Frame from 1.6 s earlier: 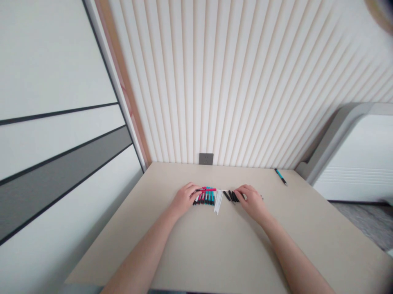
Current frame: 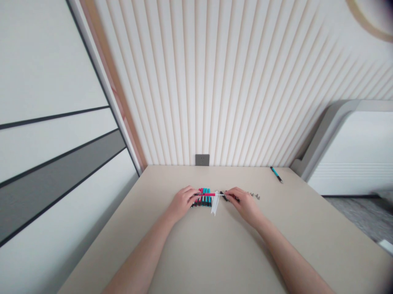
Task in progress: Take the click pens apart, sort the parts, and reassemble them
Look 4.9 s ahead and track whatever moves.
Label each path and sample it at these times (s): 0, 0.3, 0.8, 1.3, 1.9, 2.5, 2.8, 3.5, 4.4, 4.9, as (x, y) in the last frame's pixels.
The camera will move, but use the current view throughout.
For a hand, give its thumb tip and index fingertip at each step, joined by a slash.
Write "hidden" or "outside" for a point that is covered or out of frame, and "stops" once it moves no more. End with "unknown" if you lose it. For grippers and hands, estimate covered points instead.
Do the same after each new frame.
pink pen barrel: (206, 194) (207, 196) (203, 190) (201, 187) (204, 190) (204, 191) (204, 192) stops
white ink refill: (219, 194) (219, 196) (215, 190) (213, 184) (215, 190) (216, 191) (216, 191) (217, 191) hidden hidden
black pen grip: hidden hidden hidden hidden (236, 183) (231, 186) (228, 188) (223, 190) (220, 193) (220, 193)
right hand: (228, 196)/(224, 197) (226, 197)/(222, 191) (223, 197)/(221, 195) (226, 194)/(223, 191) (237, 185)/(234, 179) (234, 187)/(233, 181) (232, 188)/(231, 183) (227, 192)/(227, 189) (225, 195)/(223, 192) (224, 196)/(222, 192)

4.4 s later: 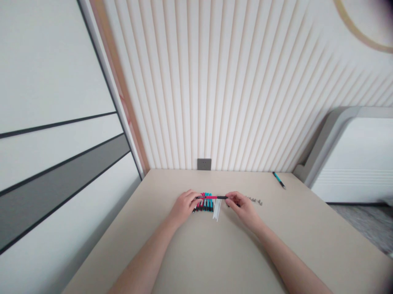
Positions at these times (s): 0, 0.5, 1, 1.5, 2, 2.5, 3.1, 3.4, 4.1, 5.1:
pink pen barrel: (208, 198) (208, 198) (208, 199) (209, 201) (208, 202) (203, 195) (195, 193) (195, 194) (197, 194) (200, 195)
black pen grip: (222, 198) (222, 198) (221, 199) (222, 201) (222, 202) (216, 197) (209, 193) (209, 194) (211, 194) (214, 195)
silver pen tip: (261, 203) (261, 203) (261, 203) (261, 203) (261, 203) (261, 203) (262, 202) (262, 202) hidden (220, 196)
left hand: (200, 199)/(204, 198) (200, 199)/(203, 199) (200, 200)/(204, 200) (200, 202)/(204, 201) (201, 203)/(203, 203) (195, 197)/(198, 196) (188, 197)/(190, 195) (189, 197)/(190, 196) (191, 197)/(192, 196) (193, 196)/(196, 197)
right hand: (227, 200)/(225, 197) (226, 201)/(224, 197) (227, 200)/(224, 201) (228, 199)/(226, 206) (226, 203)/(224, 206) (230, 198)/(227, 205) (265, 196)/(261, 191) (266, 200)/(265, 200) (238, 197)/(235, 196) (221, 196)/(219, 196)

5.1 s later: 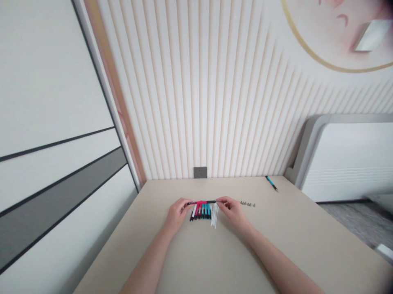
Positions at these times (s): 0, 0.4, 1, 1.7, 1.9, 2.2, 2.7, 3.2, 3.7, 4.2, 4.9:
pink pen barrel: (198, 203) (199, 202) (203, 202) (203, 203) (205, 205) (204, 202) (205, 204) (205, 205) (204, 203) (205, 202) (262, 185)
black pen grip: (211, 202) (212, 201) (215, 202) (216, 202) (217, 204) (216, 202) (217, 204) (217, 204) (216, 202) (217, 205) (268, 190)
silver pen tip: (217, 202) (217, 200) (220, 202) (222, 205) (223, 206) (223, 206) (223, 206) (223, 206) (222, 203) (222, 208) hidden
left hand: (191, 204)/(194, 205) (193, 204)/(195, 205) (197, 206)/(199, 206) (198, 206)/(200, 206) (199, 208)/(201, 208) (198, 206)/(200, 206) (198, 208)/(201, 208) (199, 208)/(200, 209) (198, 206)/(199, 206) (196, 206)/(200, 202) (194, 205)/(199, 205)
right hand: (218, 202)/(216, 202) (217, 200)/(215, 199) (222, 205)/(220, 205) (224, 204)/(222, 202) (225, 203)/(226, 214) (224, 204)/(222, 204) (225, 203)/(226, 216) (224, 204)/(224, 211) (224, 205)/(223, 211) (223, 209)/(225, 217) (275, 194)/(276, 200)

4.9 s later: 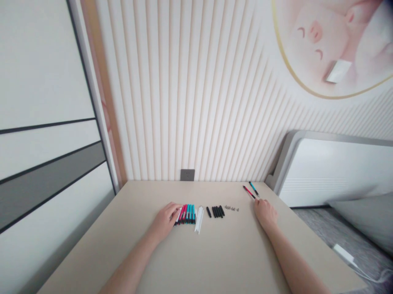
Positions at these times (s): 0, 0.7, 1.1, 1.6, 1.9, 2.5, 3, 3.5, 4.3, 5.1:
teal pen barrel: (193, 212) (193, 212) (193, 212) (193, 212) (193, 212) (193, 212) (193, 212) (193, 214) (187, 207) (187, 214)
left hand: (180, 210)/(185, 210) (182, 210)/(186, 211) (182, 210)/(186, 211) (184, 211)/(187, 212) (183, 211)/(187, 212) (177, 206)/(180, 206) (173, 211)/(176, 207) (178, 217)/(182, 211) (186, 212)/(189, 209) (181, 215)/(187, 214)
right hand: (258, 200)/(258, 206) (260, 201)/(259, 204) (257, 197)/(258, 199) (258, 197)/(258, 200) (258, 196)/(259, 199) (261, 198)/(261, 196) (214, 211)/(210, 203) (194, 227)/(189, 207) (196, 217)/(193, 206) (199, 218)/(199, 219)

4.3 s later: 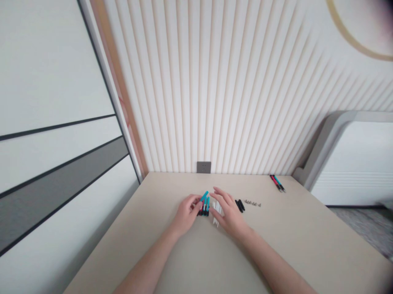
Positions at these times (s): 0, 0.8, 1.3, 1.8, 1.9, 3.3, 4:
left hand: (202, 204)/(206, 201) (198, 206)/(203, 205) (200, 205)/(203, 201) (200, 205)/(202, 207) (200, 206)/(202, 208) (201, 203)/(204, 202) (198, 204)/(201, 203)
right hand: (213, 209)/(210, 198) (217, 209)/(216, 211) (216, 210)/(215, 211) (217, 206)/(211, 204) (216, 207)/(210, 204) (227, 197)/(222, 196) (223, 213)/(221, 214)

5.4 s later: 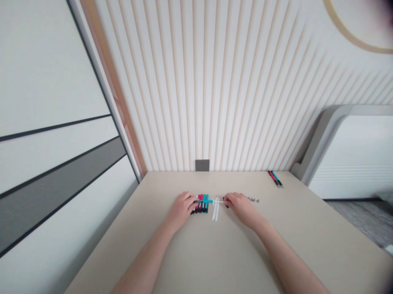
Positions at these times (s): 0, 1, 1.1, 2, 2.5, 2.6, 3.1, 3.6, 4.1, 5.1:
teal pen barrel: (204, 202) (205, 201) (205, 202) (205, 201) (204, 198) (203, 198) (201, 195) (195, 190) (185, 186) (194, 194)
white ink refill: (220, 202) (218, 201) (218, 202) (219, 201) (218, 197) (217, 197) (215, 193) (208, 186) (197, 183) (207, 191)
left hand: (198, 203)/(200, 202) (197, 203)/(201, 202) (198, 204)/(201, 202) (199, 203)/(202, 202) (197, 202)/(200, 200) (197, 202)/(200, 200) (195, 199)/(198, 198) (188, 194)/(191, 191) (179, 191)/(182, 189) (188, 197)/(191, 196)
right hand: (226, 200)/(226, 205) (220, 202)/(220, 205) (221, 201)/(221, 204) (238, 190)/(237, 192) (225, 201)/(224, 201) (224, 202)/(223, 201) (229, 198)/(225, 194) (225, 200)/(223, 198) (194, 205)/(192, 203) (203, 202)/(197, 203)

